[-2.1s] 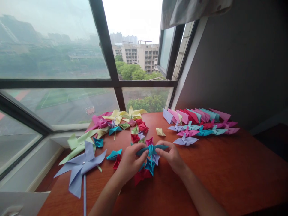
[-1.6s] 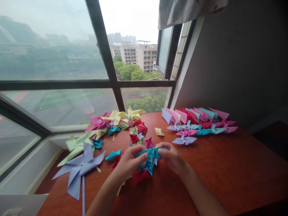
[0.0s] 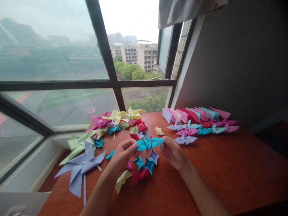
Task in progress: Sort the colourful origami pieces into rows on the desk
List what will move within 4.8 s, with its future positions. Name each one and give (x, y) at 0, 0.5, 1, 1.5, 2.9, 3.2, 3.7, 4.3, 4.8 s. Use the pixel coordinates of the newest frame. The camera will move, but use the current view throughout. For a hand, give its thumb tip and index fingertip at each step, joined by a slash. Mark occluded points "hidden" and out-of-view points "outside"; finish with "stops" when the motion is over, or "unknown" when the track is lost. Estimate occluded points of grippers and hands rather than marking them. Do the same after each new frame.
teal origami crane: (148, 143) (149, 142) (146, 140) (150, 142) (204, 141) stops
left hand: (139, 145)/(137, 151) (140, 145)/(138, 150) (143, 143)/(141, 147) (146, 147)/(145, 151) (143, 144)/(144, 149) (143, 144)/(143, 149) (141, 143)/(142, 147) (141, 143)/(141, 147) (123, 140)/(124, 142)
right hand: (164, 138)/(163, 144) (165, 137)/(166, 142) (164, 139)/(161, 141) (156, 144)/(157, 149) (208, 144)/(210, 145) (206, 141)/(207, 143) (203, 141)/(205, 143) (204, 143)/(205, 143) (168, 157)/(166, 147)

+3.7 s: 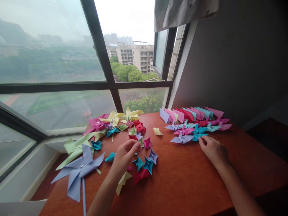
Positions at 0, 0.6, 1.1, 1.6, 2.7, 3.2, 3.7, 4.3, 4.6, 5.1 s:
light green origami crane: hidden hidden hidden hidden hidden hidden (144, 126) (145, 138) stops
small pale yellow origami piece: (158, 132) (158, 132) (158, 132) (158, 132) (147, 140) (148, 140) (148, 141) hidden hidden hidden
left hand: (141, 144)/(141, 148) (140, 144)/(141, 148) (122, 141)/(123, 143) (123, 145)/(124, 146) (121, 129)/(122, 127) (125, 121)/(126, 120) (137, 131)/(138, 125) (140, 139)/(139, 132) (141, 140)/(142, 137) (141, 141)/(143, 140)
right hand: (200, 140)/(201, 141) (200, 141)/(201, 141) (167, 156)/(165, 147) (146, 152)/(142, 142) (151, 142)/(147, 138) (152, 141)/(148, 137) (156, 134)/(151, 133) (151, 139)/(150, 137) (150, 140)/(149, 139) (150, 142)/(150, 141)

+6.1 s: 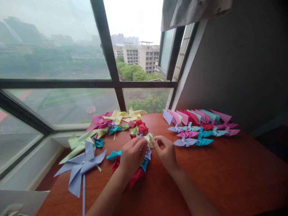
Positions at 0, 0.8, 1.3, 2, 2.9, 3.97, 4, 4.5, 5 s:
light green origami crane: (149, 140) (152, 139) (152, 140) (150, 139) (148, 141) (147, 136) (146, 135) (150, 137) (165, 133)
left hand: (146, 144)/(148, 143) (149, 147)/(151, 147) (150, 147)/(152, 148) (145, 143)/(147, 143) (147, 143)/(145, 146) (141, 139)/(137, 141) (140, 138)/(137, 141) (148, 142)/(145, 146) (148, 139)/(148, 149)
right hand: (153, 141)/(152, 143) (155, 140)/(154, 141) (156, 140)/(155, 143) (155, 140)/(154, 145) (152, 141)/(150, 141) (166, 131)/(167, 135) (167, 131)/(167, 135) (156, 140)/(155, 142) (172, 138)/(171, 139)

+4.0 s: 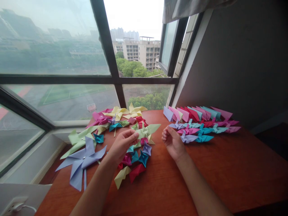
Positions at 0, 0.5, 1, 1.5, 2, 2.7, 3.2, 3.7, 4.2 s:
light green origami crane: (146, 131) (150, 133) (165, 130) (232, 143) (218, 138) stops
left hand: (140, 135)/(137, 137) (148, 138)/(145, 142) (148, 135)/(148, 145) (148, 135)/(148, 144) (145, 133)/(145, 141) (143, 132)/(142, 141) (133, 130)/(133, 133) (117, 129)/(114, 121) (120, 127)/(115, 120)
right hand: (167, 127)/(167, 132) (156, 136)/(155, 138) (172, 134)/(171, 135) (238, 148)/(238, 149) (223, 144)/(224, 144) (222, 141)/(224, 140) (175, 132)/(172, 131) (156, 137)/(153, 137) (155, 138)/(152, 138)

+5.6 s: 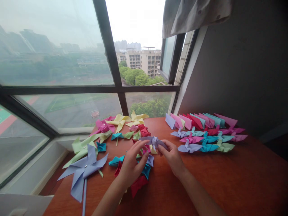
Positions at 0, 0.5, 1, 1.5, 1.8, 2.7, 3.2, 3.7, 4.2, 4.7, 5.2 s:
lavender origami crane: (153, 142) (149, 150) (149, 153) (151, 155) (151, 156) (150, 153) (149, 150) (149, 148) stops
left hand: (147, 153)/(150, 142) (145, 152)/(147, 153) (147, 154)/(148, 156) (149, 156)/(148, 159) (148, 157)/(146, 161) (146, 154)/(144, 159) (144, 151)/(141, 157) (142, 150)/(140, 156) (140, 147)/(138, 153) (145, 147)/(142, 152) (147, 151)/(146, 153)
right hand: (157, 146)/(156, 147) (155, 150)/(153, 153) (153, 153)/(151, 153) (156, 155)/(156, 160) (159, 155)/(157, 159) (162, 150)/(160, 154) (164, 146)/(164, 150) (168, 141)/(167, 147) (165, 140)/(164, 143) (155, 151)/(155, 151) (156, 150)/(156, 152)

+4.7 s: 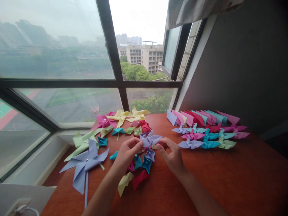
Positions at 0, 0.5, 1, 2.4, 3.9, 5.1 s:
lavender origami crane: (150, 140) (151, 141) (155, 138) (245, 148) (242, 144) (242, 143)
right hand: (157, 146)/(157, 146) (158, 145)/(157, 147) (162, 141)/(161, 143) (253, 152)/(253, 151) (243, 148)/(245, 147) (242, 147)/(244, 147)

